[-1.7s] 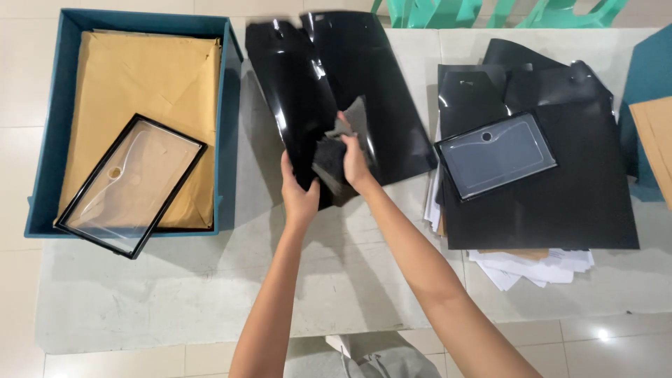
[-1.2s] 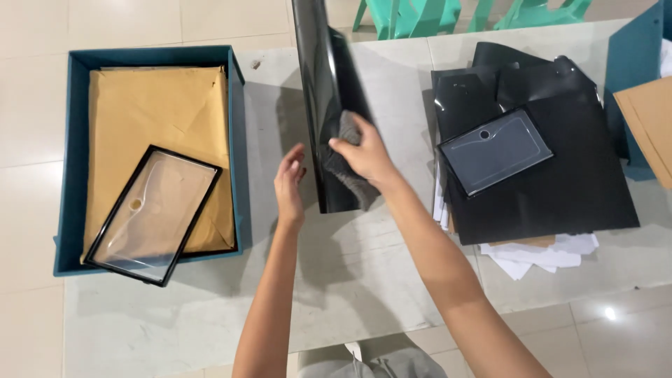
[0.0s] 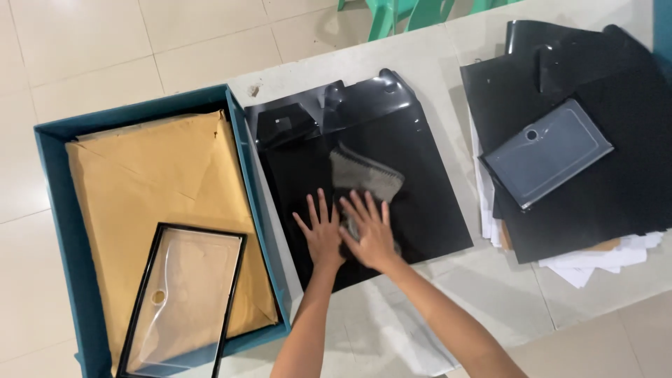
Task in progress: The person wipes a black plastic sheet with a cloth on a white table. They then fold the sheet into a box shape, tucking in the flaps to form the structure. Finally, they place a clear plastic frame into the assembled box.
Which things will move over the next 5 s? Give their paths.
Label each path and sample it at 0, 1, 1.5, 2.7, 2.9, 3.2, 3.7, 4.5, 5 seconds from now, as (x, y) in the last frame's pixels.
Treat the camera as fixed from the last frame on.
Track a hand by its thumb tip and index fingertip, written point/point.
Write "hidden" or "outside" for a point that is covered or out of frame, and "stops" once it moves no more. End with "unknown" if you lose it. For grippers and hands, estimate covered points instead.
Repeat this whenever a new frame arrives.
black plastic foldable box sheet: (357, 178) (352, 187) (380, 179) (399, 177) (403, 166) (411, 175) (388, 190) (387, 182) (393, 167)
grey wiping cloth: (365, 189) (392, 79) (381, 164) (317, 129) (338, 88) (301, 143) (406, 134) (392, 178) (454, 217)
left hand: (337, 242)/(333, 201) (352, 216)/(338, 191) (372, 217)/(359, 191) (356, 209)/(329, 187) (355, 204)/(324, 180) (353, 206)/(322, 188) (361, 203)/(323, 176) (321, 194)/(329, 181) (361, 208)/(342, 171)
right hand: (340, 231)/(343, 199) (362, 103)/(362, 77) (368, 206)/(360, 178) (303, 160)/(300, 133) (312, 112)/(315, 85) (304, 167)/(288, 154) (396, 148)/(397, 121) (387, 183)/(375, 169) (432, 174)/(426, 156)

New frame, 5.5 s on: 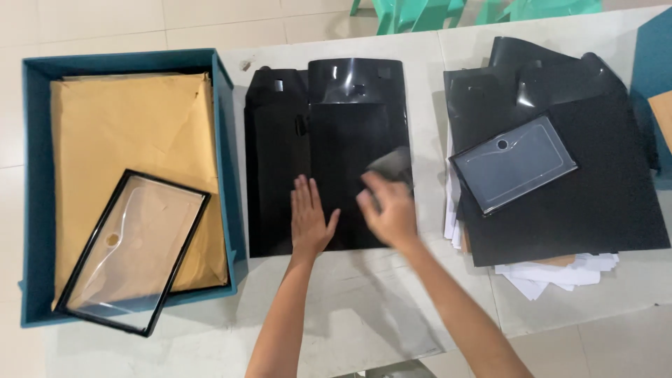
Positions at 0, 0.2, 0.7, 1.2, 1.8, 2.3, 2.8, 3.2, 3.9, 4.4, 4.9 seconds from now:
black plastic foldable box sheet: (329, 158) (334, 157) (331, 153) (330, 158) (328, 156) (330, 154) (330, 153) (336, 152) (371, 151) (366, 157) (372, 149)
grey wiping cloth: (388, 173) (364, 183) (380, 131) (365, 121) (371, 111) (376, 108) (422, 151) (371, 197) (333, 189) (376, 107) (322, 101)
left hand: (341, 211)/(314, 180) (332, 211)/(312, 182) (336, 205)/(313, 179) (338, 205)/(314, 180) (337, 207)/(311, 181) (332, 203)/(314, 179) (333, 203)/(314, 178) (339, 203)/(323, 178) (323, 219)/(307, 191) (314, 219)/(303, 189) (322, 220)/(306, 187)
right hand: (361, 196)/(366, 176) (332, 220)/(334, 191) (355, 161)/(359, 134) (343, 146)/(344, 125) (339, 140)/(347, 113) (343, 134)/(359, 107) (395, 174)/(414, 149) (352, 230)/(356, 201) (327, 222)/(326, 194) (348, 132)/(356, 106) (304, 131)/(307, 104)

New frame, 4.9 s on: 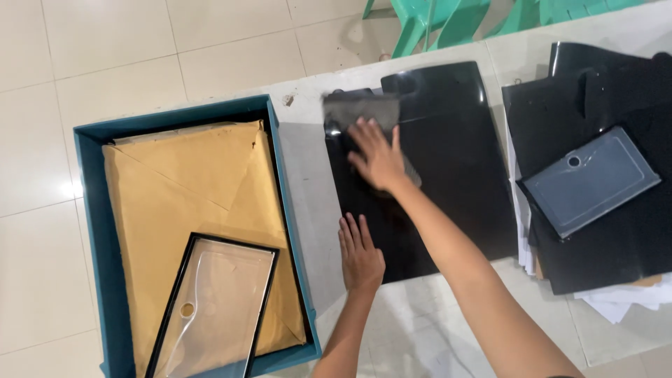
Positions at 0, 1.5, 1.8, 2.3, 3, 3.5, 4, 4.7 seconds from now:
black plastic foldable box sheet: (425, 171) (395, 213) (394, 239) (393, 244) (390, 243) (390, 235) (393, 229) (393, 228)
grey wiping cloth: (368, 124) (401, 182) (389, 189) (408, 134) (435, 157) (464, 201) (476, 252) (483, 276)
left hand: (375, 247)/(359, 216) (361, 217)/(348, 196) (359, 221)/(349, 194) (361, 220)/(349, 193) (362, 218)/(353, 190) (364, 216)/(355, 189) (359, 213)/(346, 197) (381, 258)/(364, 235)
right hand: (350, 156)/(352, 127) (379, 220)/(376, 190) (376, 225)/(372, 196) (374, 160)/(378, 133) (409, 175)/(420, 148) (458, 184)/(469, 164) (454, 245)/(483, 221) (479, 233)/(485, 205)

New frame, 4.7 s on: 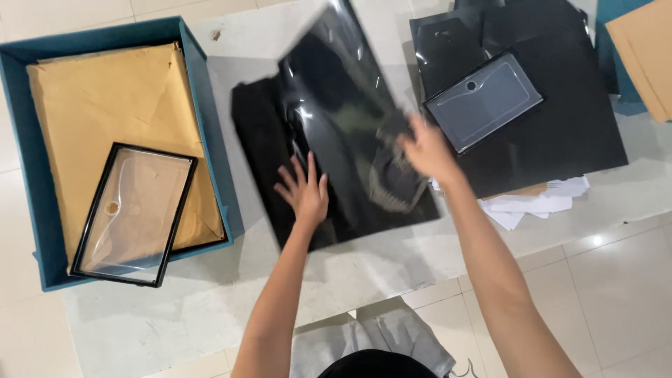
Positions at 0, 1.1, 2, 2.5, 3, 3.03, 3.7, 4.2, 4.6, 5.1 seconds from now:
black plastic foldable box sheet: (331, 142) (342, 110) (341, 124) (338, 119) (394, 37) (375, 46) (409, 143) (414, 168) (392, 146) (407, 166)
grey wiping cloth: (397, 168) (347, 145) (437, 91) (529, 111) stops
left hand: (325, 175)/(309, 154) (310, 157)/(264, 138) (302, 159)/(256, 138) (295, 138)/(280, 126) (324, 167)/(313, 151) (326, 173)/(314, 157) (369, 187)/(429, 148) (382, 184)/(409, 162) (286, 200)/(277, 185) (339, 230)/(300, 202)
right hand: (401, 138)/(406, 114) (325, 181)/(338, 150) (450, 107)/(453, 82) (416, 122)/(424, 98) (381, 98)/(403, 24) (379, 101)/(400, 30) (411, 154)/(415, 141) (437, 177)/(431, 156) (456, 199)/(463, 151) (469, 215)/(486, 163)

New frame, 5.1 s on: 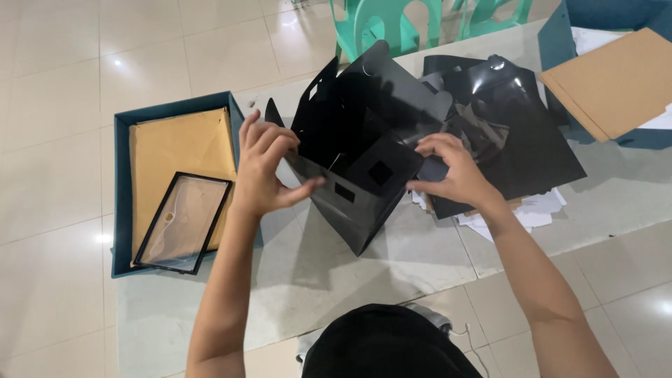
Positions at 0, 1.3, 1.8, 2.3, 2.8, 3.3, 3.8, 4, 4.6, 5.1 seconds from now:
black plastic foldable box sheet: (357, 147) (381, 161) (384, 153) (386, 144) (372, 121) (342, 121) (357, 120) (338, 118) (333, 119) (332, 113)
left hand: (314, 175)/(292, 156) (355, 189)/(311, 120) (363, 188)/(318, 107) (368, 156)/(325, 96) (352, 157)/(322, 129) (267, 109)/(272, 110) (320, 152)/(283, 113) (288, 136)/(267, 99) (275, 127)/(269, 119) (293, 124)/(296, 125)
right hand: (412, 187)/(418, 153) (414, 130)/(430, 106) (396, 168)/(407, 141) (408, 150)/(417, 132) (394, 125)/(410, 119) (438, 107)/(464, 85) (405, 118)/(422, 86) (389, 127)/(404, 90) (394, 119)/(399, 96) (398, 116)/(401, 85)

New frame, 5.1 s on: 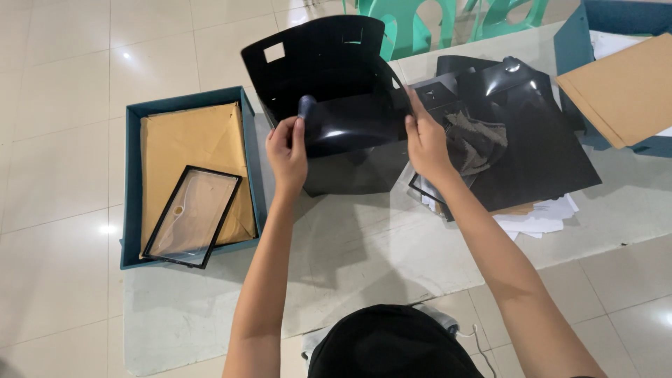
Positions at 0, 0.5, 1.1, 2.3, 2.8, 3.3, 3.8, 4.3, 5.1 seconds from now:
black plastic foldable box sheet: (341, 113) (348, 117) (337, 124) (336, 129) (331, 127) (354, 119) (357, 116) (353, 115) (346, 118)
left hand: (301, 123)/(304, 124) (301, 158)/(304, 162) (294, 126)/(293, 128) (360, 107)/(358, 104) (356, 105)/(356, 102) (319, 106)/(318, 88) (311, 139)/(311, 132) (304, 133)/(282, 99) (304, 172)/(286, 142)
right hand: (408, 119)/(413, 87) (398, 108)/(392, 88) (381, 121)/(391, 104) (360, 190)/(356, 151) (357, 189)/(358, 158) (375, 169)/(375, 134) (324, 171)/(332, 114) (327, 188)/(328, 132) (324, 191)/(324, 143)

